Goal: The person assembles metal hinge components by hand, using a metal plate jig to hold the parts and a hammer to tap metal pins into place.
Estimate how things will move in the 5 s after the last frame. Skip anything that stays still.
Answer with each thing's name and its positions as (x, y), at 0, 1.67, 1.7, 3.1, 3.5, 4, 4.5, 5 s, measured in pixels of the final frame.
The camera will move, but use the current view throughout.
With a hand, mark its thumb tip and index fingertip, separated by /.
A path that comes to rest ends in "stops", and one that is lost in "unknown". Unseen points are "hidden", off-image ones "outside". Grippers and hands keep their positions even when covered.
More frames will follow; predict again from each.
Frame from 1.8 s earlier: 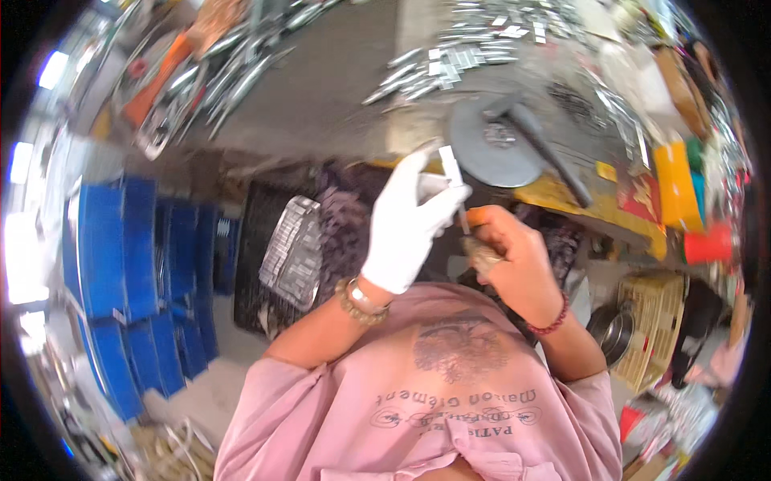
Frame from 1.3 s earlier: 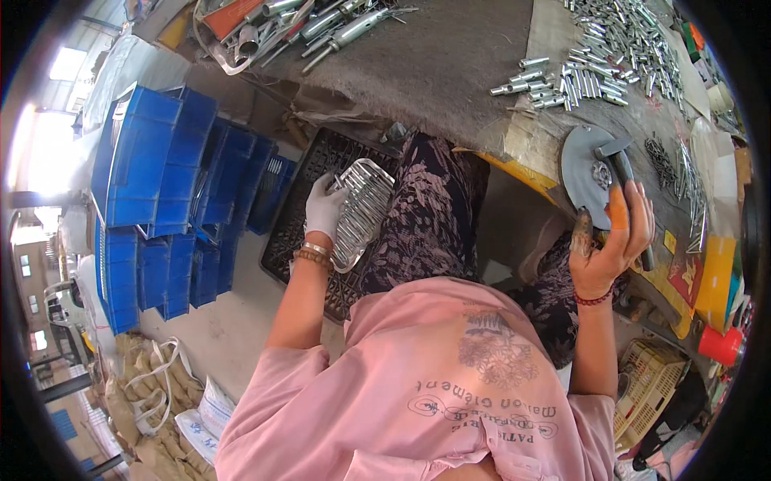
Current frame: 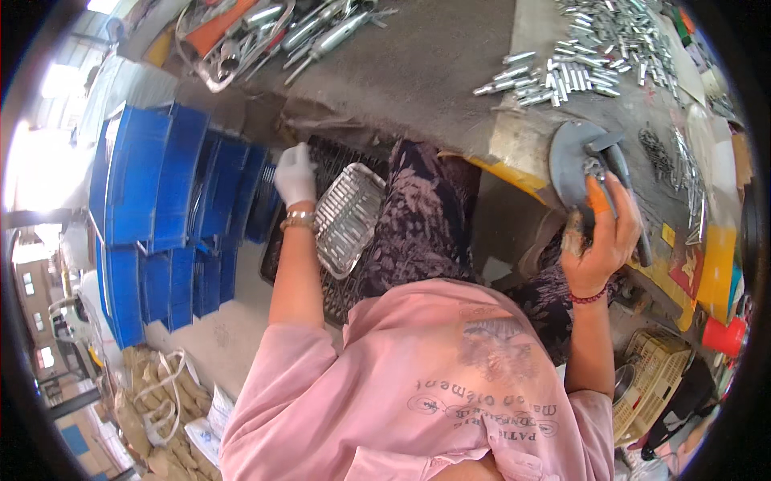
metal hinge cylinder: hidden (570, 180) (571, 180) (553, 182) (549, 180) (553, 182) stops
small dark metal pin: hidden hidden hidden hidden hidden hidden (590, 180) (567, 182)
left hand: (302, 144)/(307, 149) (560, 185)/(566, 170) (562, 186)/(566, 172) (542, 187)/(548, 175) stops
right hand: (574, 212)/(592, 179) (673, 247)/(678, 235) (672, 248)/(678, 235) (605, 219)/(602, 214) (591, 215)/(587, 200) (648, 191)/(652, 180) (603, 197)/(604, 184) (583, 195)/(583, 183)

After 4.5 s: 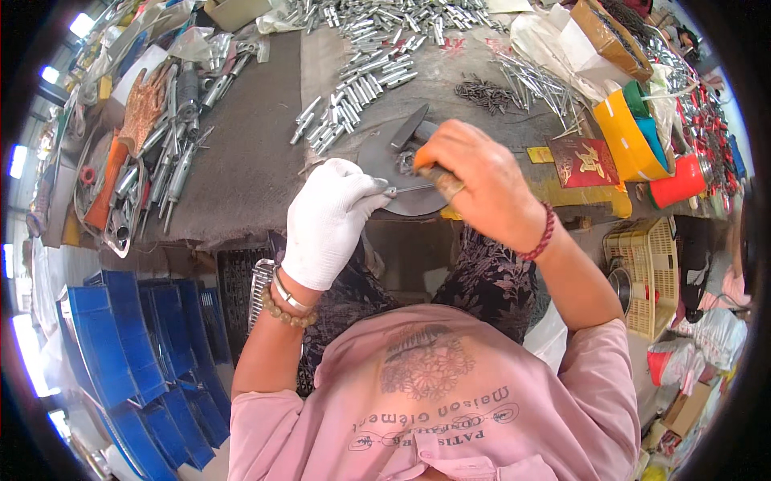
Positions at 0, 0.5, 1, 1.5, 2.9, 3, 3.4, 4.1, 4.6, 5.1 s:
hammer: (430, 131) (430, 131) (444, 141) (431, 182) (448, 134) stops
metal hinge cylinder: (388, 191) (389, 193) (390, 190) (383, 190) (320, 216) (276, 241) (263, 285) hidden hidden hidden
thin metal rod: (416, 188) (423, 190) (430, 191) (411, 190) (356, 267) hidden hidden hidden hidden hidden
small dark metal pin: (413, 170) (393, 187) (395, 190) hidden hidden hidden hidden hidden hidden hidden
left hand: (380, 202)/(378, 191) (379, 204)/(376, 192) (379, 201)/(378, 189) (380, 204)/(376, 192) (329, 239)/(297, 206) (288, 256)/(258, 234) (266, 284)/(255, 281) (250, 273)/(245, 262) (256, 269)/(259, 259) (190, 214)/(191, 210)
right hand: (437, 174)/(427, 164) (417, 186)/(406, 178) (465, 166)/(448, 131) (473, 215)/(434, 184) (449, 220)/(435, 184) (462, 184)/(455, 149) (455, 179)/(457, 140) (458, 180)/(453, 144) (457, 181)/(453, 144) (446, 194)/(441, 157)

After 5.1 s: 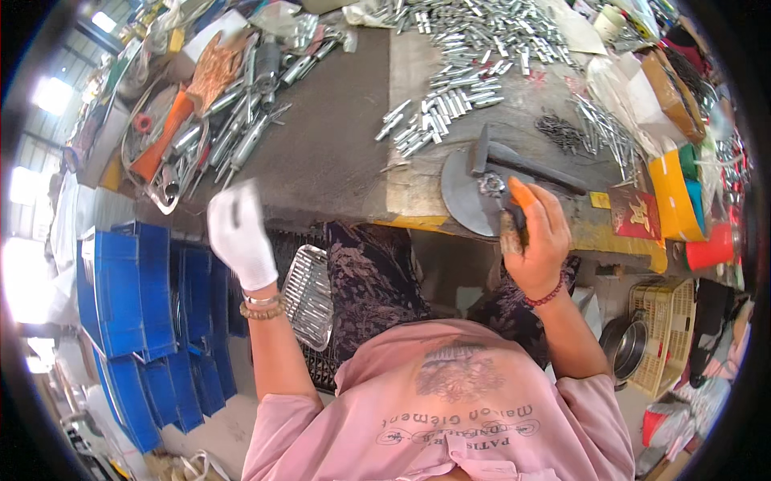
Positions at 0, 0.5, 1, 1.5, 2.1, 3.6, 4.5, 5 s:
metal hinge cylinder: hidden (396, 136) (436, 179) (460, 198) (463, 204) stops
left hand: (249, 189)/(250, 185) (408, 152)/(396, 143) (430, 185)/(426, 173) (453, 207)/(454, 192) (449, 211)/(454, 199) stops
right hand: (509, 219)/(513, 183) (571, 224)/(573, 200) (612, 180)/(611, 180) (617, 183)/(614, 171) (530, 219)/(523, 207) (581, 162)/(576, 146) (580, 152)/(575, 147) (573, 157)/(567, 147)

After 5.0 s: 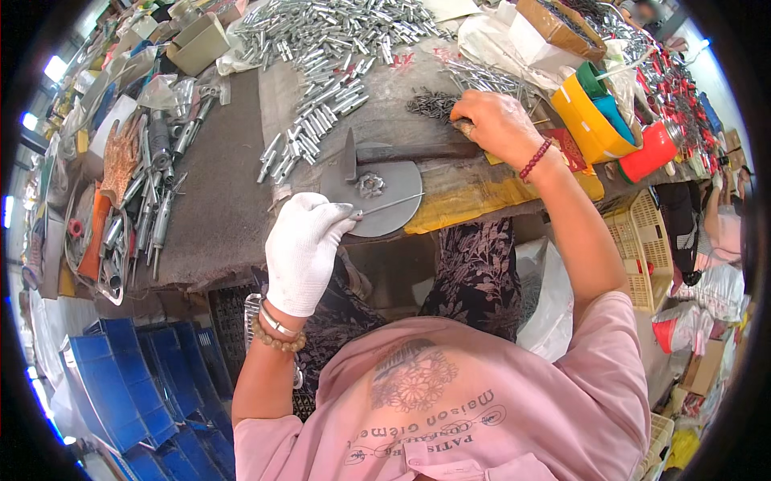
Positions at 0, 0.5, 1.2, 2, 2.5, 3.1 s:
hammer: (407, 152) (407, 152) (407, 152) (407, 152) (398, 174) (399, 175)
right hand: (466, 124)/(457, 117) (469, 126)/(458, 116) (375, 202)/(343, 161) (369, 208)/(334, 183) (440, 193)/(403, 160) (425, 204)/(403, 192)

